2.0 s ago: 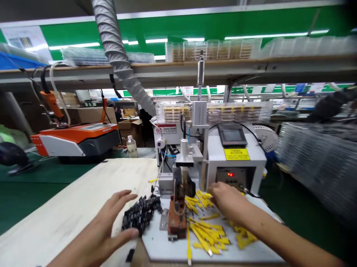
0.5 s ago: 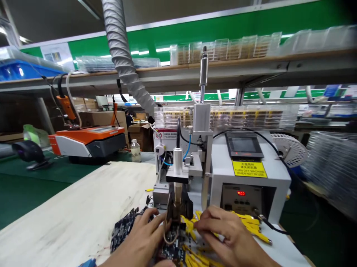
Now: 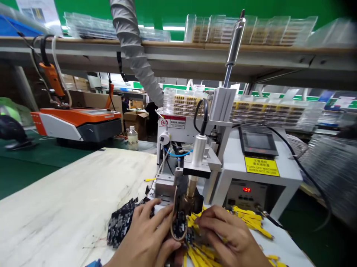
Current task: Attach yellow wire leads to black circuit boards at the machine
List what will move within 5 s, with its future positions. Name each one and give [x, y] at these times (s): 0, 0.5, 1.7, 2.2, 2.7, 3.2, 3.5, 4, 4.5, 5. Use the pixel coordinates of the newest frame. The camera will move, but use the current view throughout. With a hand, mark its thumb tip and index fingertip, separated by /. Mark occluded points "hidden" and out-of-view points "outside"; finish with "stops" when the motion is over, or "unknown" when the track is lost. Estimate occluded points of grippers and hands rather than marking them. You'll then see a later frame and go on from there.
black circuit board: [178, 226] [183, 229] [182, 229] [179, 229] [178, 232] stops
left hand: [172, 238]/[179, 214] [173, 240]/[185, 218] [174, 243]/[179, 217] [177, 241]/[178, 216] [177, 245]/[178, 216] [174, 247]/[178, 217] [172, 243]/[178, 217] [176, 243]/[189, 235] [174, 241]/[183, 223] [173, 244]/[182, 223]
right hand: [208, 228]/[194, 228] [208, 233]/[191, 230] [209, 232]/[192, 232] [211, 232]/[192, 230] [209, 233]/[194, 233] stops

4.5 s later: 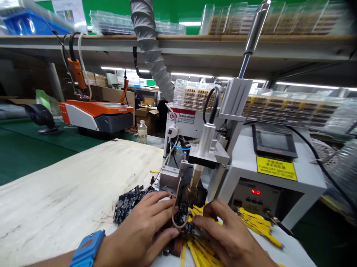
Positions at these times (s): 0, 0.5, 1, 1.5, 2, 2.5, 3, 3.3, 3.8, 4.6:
black circuit board: [181, 220] [179, 221] [179, 222] [180, 221] [179, 219] [179, 226] stops
yellow wire lead: [191, 220] [192, 220] [193, 220] [192, 219] [201, 221] [200, 231] [196, 232] stops
yellow wire lead: hidden hidden hidden hidden hidden [210, 220] [193, 219] stops
left hand: [175, 227]/[185, 212] [173, 230]/[183, 213] [174, 230]/[183, 212] [173, 233]/[182, 208] [173, 233]/[182, 203] [172, 241]/[180, 214] [171, 240]/[181, 213] [172, 240]/[181, 213] [172, 243]/[179, 213] [113, 218]/[132, 200]
right hand: [209, 225]/[193, 222] [210, 225]/[194, 224] [209, 228]/[195, 226] [209, 226]/[193, 223] [221, 221]/[205, 214] [217, 221]/[214, 227] [205, 225]/[191, 222] [206, 226]/[191, 221] stops

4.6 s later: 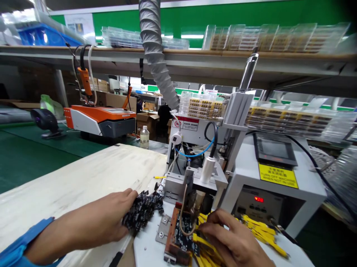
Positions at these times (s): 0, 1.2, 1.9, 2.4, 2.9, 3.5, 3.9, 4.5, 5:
black circuit board: hidden [165, 226] [168, 225] [179, 235] [183, 236] [185, 235] stops
yellow wire lead: hidden hidden [211, 214] [207, 217] [205, 219] [199, 226] stops
left hand: [120, 225]/[138, 207] [156, 255]/[164, 213] [165, 253]/[168, 214] [175, 253]/[185, 212] [186, 262]/[188, 219] [183, 249]/[187, 221] stops
right hand: [214, 235]/[199, 231] [213, 261]/outside [222, 216]/[213, 218] [221, 222]/[210, 221] [218, 229]/[207, 231] [216, 234]/[199, 230] [219, 235]/[200, 232] stops

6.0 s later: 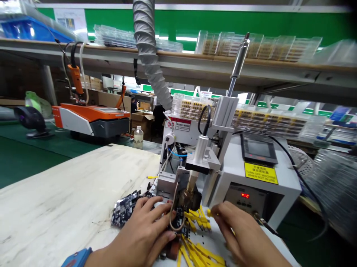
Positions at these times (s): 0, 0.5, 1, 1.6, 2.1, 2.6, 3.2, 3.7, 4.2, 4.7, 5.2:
yellow wire lead: [209, 213] [190, 216] [188, 223] stops
left hand: [169, 232]/[178, 216] [170, 230]/[180, 220] [169, 230]/[181, 220] [162, 238]/[184, 227] [169, 232]/[177, 213] [171, 233]/[177, 215] [173, 240]/[177, 209] [118, 229]/[132, 198] unknown
right hand: [219, 217]/[212, 220] [198, 226]/[186, 225] [203, 232]/[188, 225] [205, 232]/[187, 225] [205, 230]/[189, 227] [205, 229]/[189, 227] [205, 230]/[191, 229] [206, 230]/[189, 227] [207, 229]/[189, 226] [203, 226]/[190, 228] [203, 227]/[190, 228]

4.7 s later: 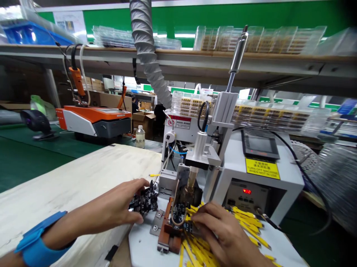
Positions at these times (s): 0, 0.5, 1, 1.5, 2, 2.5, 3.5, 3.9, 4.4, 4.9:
black circuit board: [143, 202] [144, 200] [146, 203] [145, 206] [145, 201] [150, 207] [167, 217] [174, 217] [179, 217] [179, 220]
yellow wire lead: hidden hidden hidden hidden hidden hidden [219, 209] [217, 208] [190, 216] [189, 219]
left hand: [139, 216]/[148, 186] [147, 212]/[151, 191] [141, 213]/[151, 198] [144, 220]/[153, 195] [146, 212]/[153, 191] [148, 215]/[158, 196] [163, 228]/[175, 204] [174, 230]/[184, 210] [173, 227]/[181, 207] [171, 227]/[187, 215]
right hand: [204, 221]/[191, 223] [204, 222]/[192, 222] [204, 221]/[192, 224] [205, 222]/[193, 225] [204, 221]/[192, 223] [196, 222]/[188, 224] [229, 236]/[224, 240] [230, 218]/[226, 223] [199, 221]/[187, 220] [206, 224]/[188, 221]

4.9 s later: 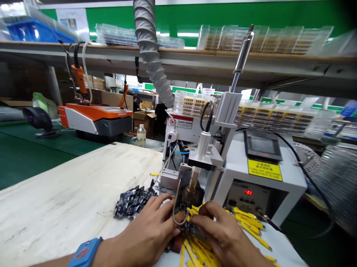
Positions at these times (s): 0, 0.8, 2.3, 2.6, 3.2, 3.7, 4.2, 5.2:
yellow wire lead: [190, 219] [190, 218] [191, 218] [191, 218] [192, 218] [191, 218] [199, 222] [199, 230]
left hand: [172, 226]/[188, 215] [177, 225]/[190, 220] [174, 229]/[180, 208] [175, 230]/[182, 206] [175, 232]/[180, 205] [173, 230]/[180, 202] [176, 235]/[181, 209] [173, 237]/[181, 216]
right hand: [207, 224]/[189, 221] [208, 223]/[190, 219] [206, 222]/[192, 223] [206, 223]/[193, 224] [205, 222]/[194, 224] [206, 222]/[193, 224] [216, 215]/[206, 213] [213, 212]/[206, 214]

